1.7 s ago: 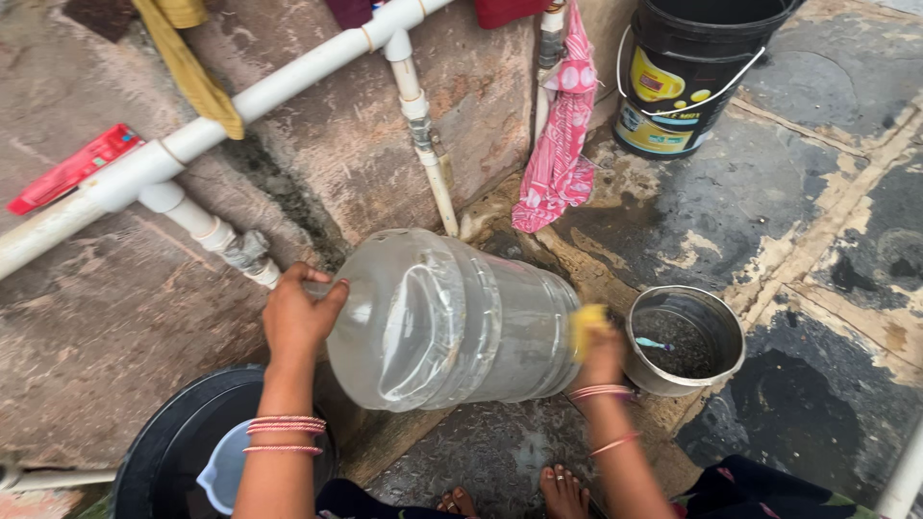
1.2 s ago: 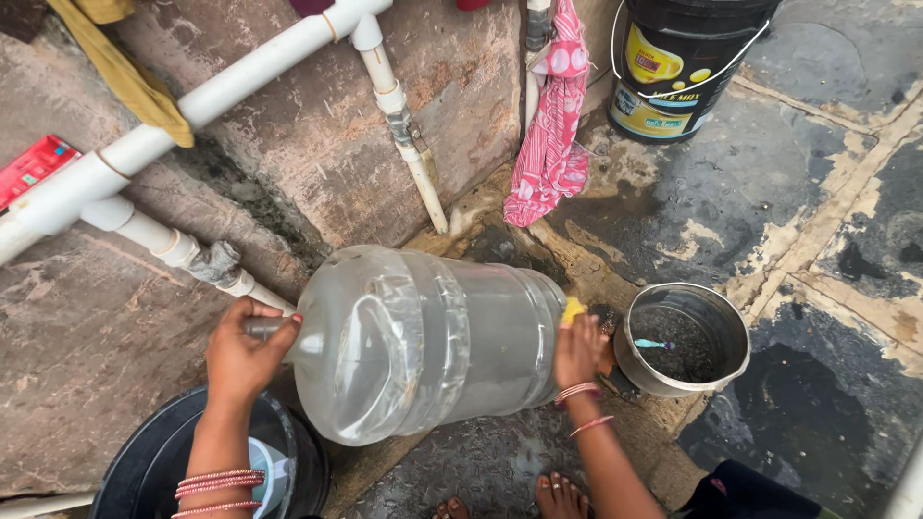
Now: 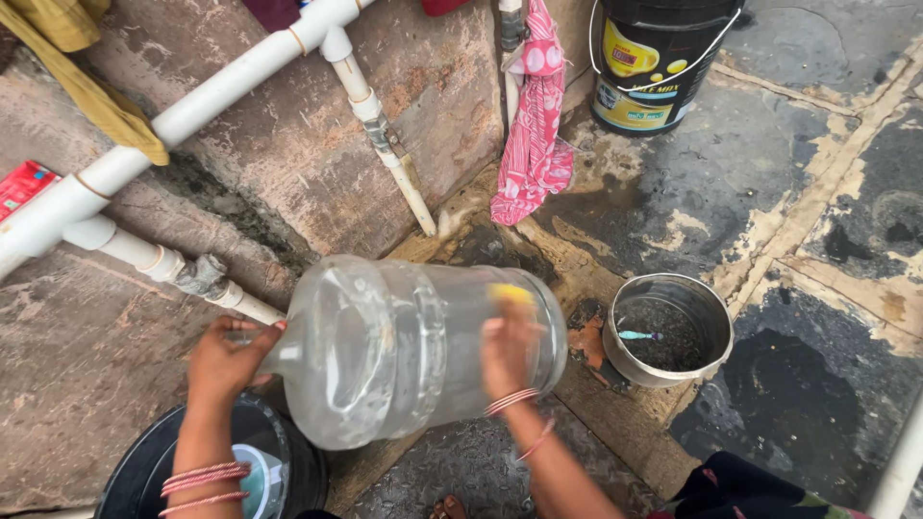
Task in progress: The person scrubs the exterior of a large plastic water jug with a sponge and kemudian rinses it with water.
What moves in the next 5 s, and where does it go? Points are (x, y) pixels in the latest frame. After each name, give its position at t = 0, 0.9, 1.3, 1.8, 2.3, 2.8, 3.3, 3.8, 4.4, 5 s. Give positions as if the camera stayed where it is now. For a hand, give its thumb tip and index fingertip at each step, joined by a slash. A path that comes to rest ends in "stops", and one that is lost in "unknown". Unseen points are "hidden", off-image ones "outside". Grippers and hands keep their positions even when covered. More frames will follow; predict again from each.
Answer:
large clear plastic water jug: (418, 349) (420, 335) (411, 335) (406, 335) (406, 331) (411, 331) (409, 331) (414, 332) (426, 336) (424, 336)
yellow sponge: (509, 298) (463, 281) (416, 282) (410, 370) (438, 379) (425, 383) (515, 310) (550, 308) (567, 350) (428, 315)
left hand: (279, 326)/(253, 330) (303, 323)/(265, 311) (294, 314)/(263, 312) (292, 315)/(265, 311) (297, 316)/(273, 312) (297, 313)/(272, 308) (292, 318)/(267, 314) (286, 329)/(266, 324) (285, 324)/(268, 327) (287, 319)/(255, 328)
right hand: (490, 321)/(504, 290) (476, 301)/(463, 268) (412, 331)/(419, 279) (394, 438)/(398, 367) (424, 431)/(413, 387) (406, 446)/(391, 408) (511, 328)/(518, 301) (547, 309)/(550, 291) (596, 316)/(569, 323) (429, 355)/(434, 304)

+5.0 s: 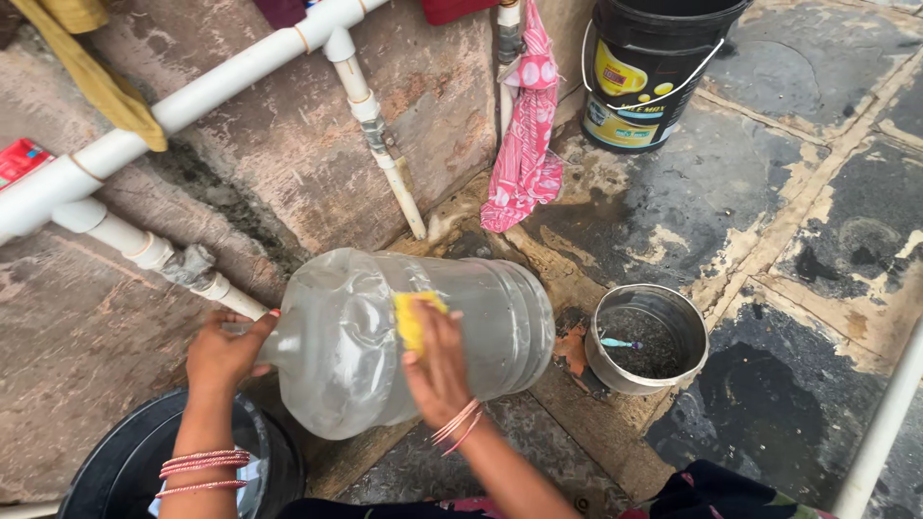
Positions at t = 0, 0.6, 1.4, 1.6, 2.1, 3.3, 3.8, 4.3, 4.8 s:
large clear plastic water jug: (411, 339) (409, 329) (386, 328) (391, 332) (397, 345) (384, 327) (386, 326) (386, 326) (402, 360)
yellow sponge: (417, 317) (414, 314) (521, 307) (520, 311) (519, 325) (497, 304) (500, 321) (504, 339) (508, 274)
left hand: (277, 315)/(243, 324) (296, 315)/(262, 306) (257, 332)/(238, 329) (242, 335)/(230, 330) (374, 300)/(358, 280) (456, 279)/(456, 267) (458, 280)/(457, 269) (458, 278)/(456, 266) (487, 276)/(473, 264)
right hand: (416, 355)/(424, 307) (403, 388)/(415, 323) (501, 325)/(520, 304) (541, 308)/(520, 306) (483, 318)/(519, 313) (519, 310)/(493, 320) (514, 336)/(494, 336) (519, 330)/(486, 335) (512, 288)/(513, 266)

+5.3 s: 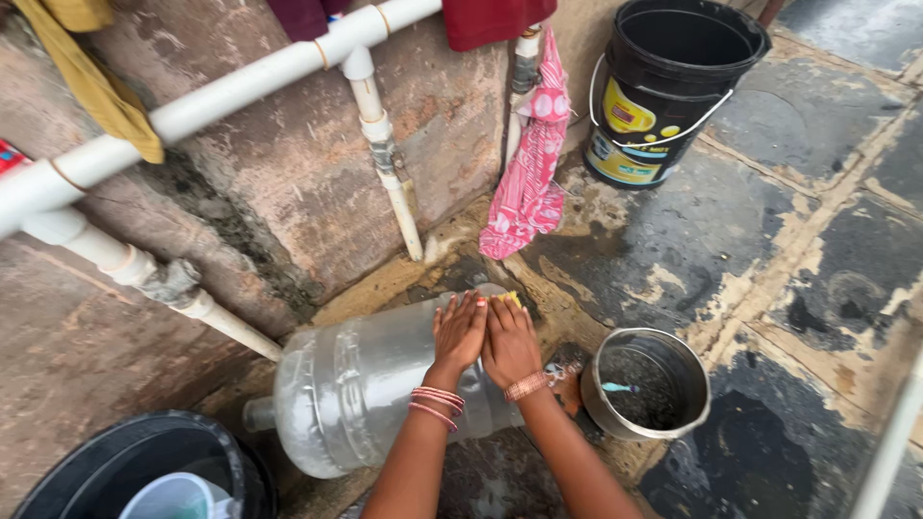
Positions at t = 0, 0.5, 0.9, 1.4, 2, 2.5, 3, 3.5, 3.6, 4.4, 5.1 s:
large clear plastic water jug: (395, 383) (395, 372) (397, 371) (399, 374) (440, 369) (441, 374) (434, 372) (434, 366) (442, 363) (435, 368) (433, 375)
yellow sponge: (508, 301) (503, 301) (506, 300) (506, 298) (359, 372) (483, 335) (457, 310) (497, 302) (386, 346) (559, 315) (506, 319)
left hand: (483, 306)/(476, 290) (470, 504)/(481, 454) (476, 483)/(482, 430) (365, 323)/(326, 307) (349, 382)/(309, 393) (356, 387)/(318, 391) (345, 390)/(299, 385) (343, 378)/(303, 375) (345, 377)/(308, 373) (341, 381)/(300, 383) (340, 369)/(304, 368)
right hand: (485, 334)/(491, 300) (472, 328)/(481, 300) (474, 329)/(482, 300) (475, 327)/(485, 297) (345, 422)/(346, 377) (445, 374)/(463, 325) (421, 349)/(449, 302) (462, 329)/(497, 290) (372, 395)/(390, 346) (523, 312)/(563, 325) (505, 331)/(519, 300)

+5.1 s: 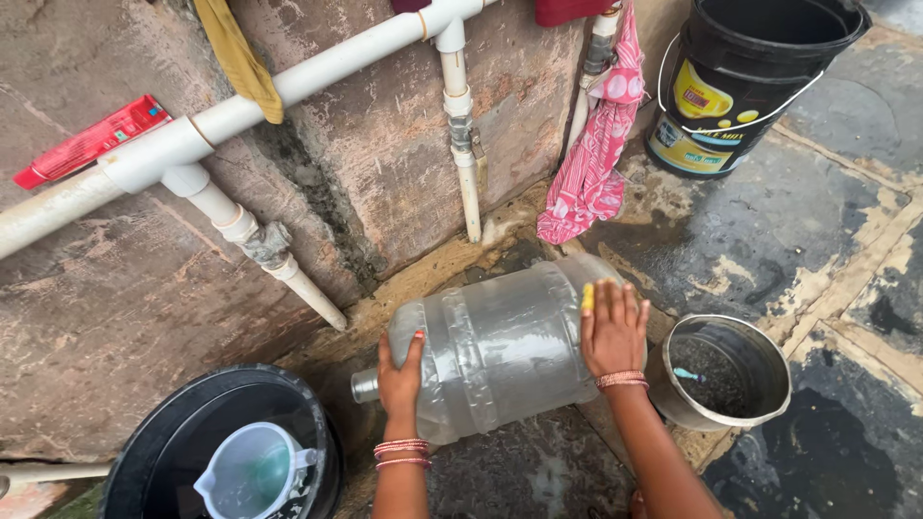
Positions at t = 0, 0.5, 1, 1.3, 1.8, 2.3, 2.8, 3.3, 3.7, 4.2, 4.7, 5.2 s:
large clear plastic water jug: (506, 349) (516, 345) (510, 349) (511, 327) (520, 353) (515, 346) (507, 346) (509, 350) (516, 342) (517, 344) (512, 332) (519, 341)
yellow sponge: (588, 297) (462, 292) (599, 321) (644, 308) (501, 317) (600, 309) (633, 322) (631, 287) (440, 340) (525, 325) (649, 303) (593, 279)
left hand: (420, 336)/(380, 333) (418, 336)/(381, 332) (416, 334)/(380, 331) (417, 367)/(389, 353) (428, 332)/(385, 327) (426, 317)/(388, 313) (418, 330)/(382, 320) (414, 336)/(382, 321) (426, 324)/(405, 314) (426, 320)/(410, 312) (387, 351)/(381, 338) (417, 324)/(388, 317)
right hand: (588, 309)/(603, 279) (457, 301)/(464, 283) (586, 342)/(604, 312) (647, 306)/(649, 315) (489, 343)/(500, 308) (568, 329)/(604, 299) (617, 335)/(650, 311) (631, 291)/(637, 302) (428, 381)/(438, 339) (504, 364)/(514, 332) (640, 307)/(654, 301) (574, 299)/(596, 273)

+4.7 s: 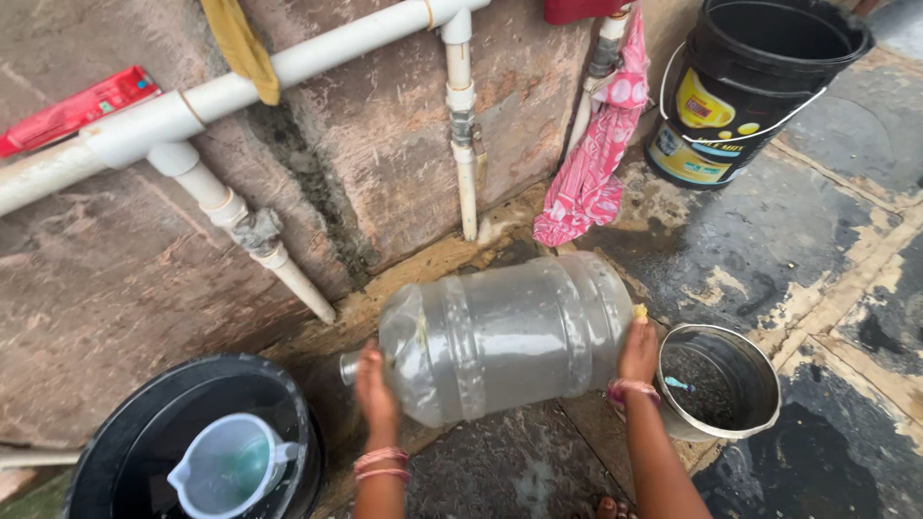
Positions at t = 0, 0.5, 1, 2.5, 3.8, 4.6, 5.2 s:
yellow sponge: (640, 311) (585, 286) (608, 317) (445, 345) (640, 308) (621, 328) (641, 327)
left hand: (375, 354)/(370, 340) (408, 327)/(378, 319) (408, 323)/(380, 318) (422, 332)/(372, 347) (403, 338)/(377, 341) (411, 326)/(387, 345) (390, 330)/(388, 342)
right hand: (632, 316)/(646, 310) (566, 306)/(588, 280) (593, 331)/(613, 310) (432, 383)/(441, 352) (628, 298)/(636, 318) (585, 341)/(628, 320) (653, 326)/(653, 322)

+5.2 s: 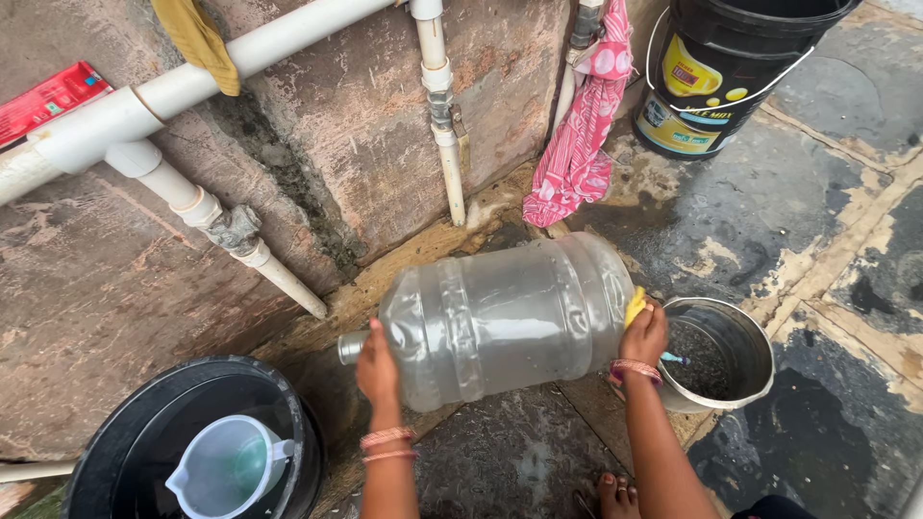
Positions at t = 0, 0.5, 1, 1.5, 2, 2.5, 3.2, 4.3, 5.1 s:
large clear plastic water jug: (502, 320) (502, 340) (503, 330) (512, 320) (467, 340) (499, 406) (484, 407) (492, 354) (476, 336)
yellow sponge: (636, 304) (601, 262) (612, 303) (486, 316) (489, 341) (562, 350) (474, 402) (600, 342) (618, 325)
left hand: (380, 319)/(380, 331) (410, 317)/(367, 315) (358, 334)/(326, 339) (348, 335)/(348, 334) (462, 250)/(430, 230) (531, 349)/(507, 287) (518, 360)/(473, 291) (474, 259)/(443, 239) (335, 262)/(307, 260)
right hand: (648, 303)/(649, 298) (586, 274)/(611, 256) (597, 319)/(618, 291) (468, 350)/(496, 298) (468, 404)/(469, 345) (508, 394)/(547, 329) (437, 472)/(468, 391) (569, 395)/(600, 333) (590, 329)/(586, 323)

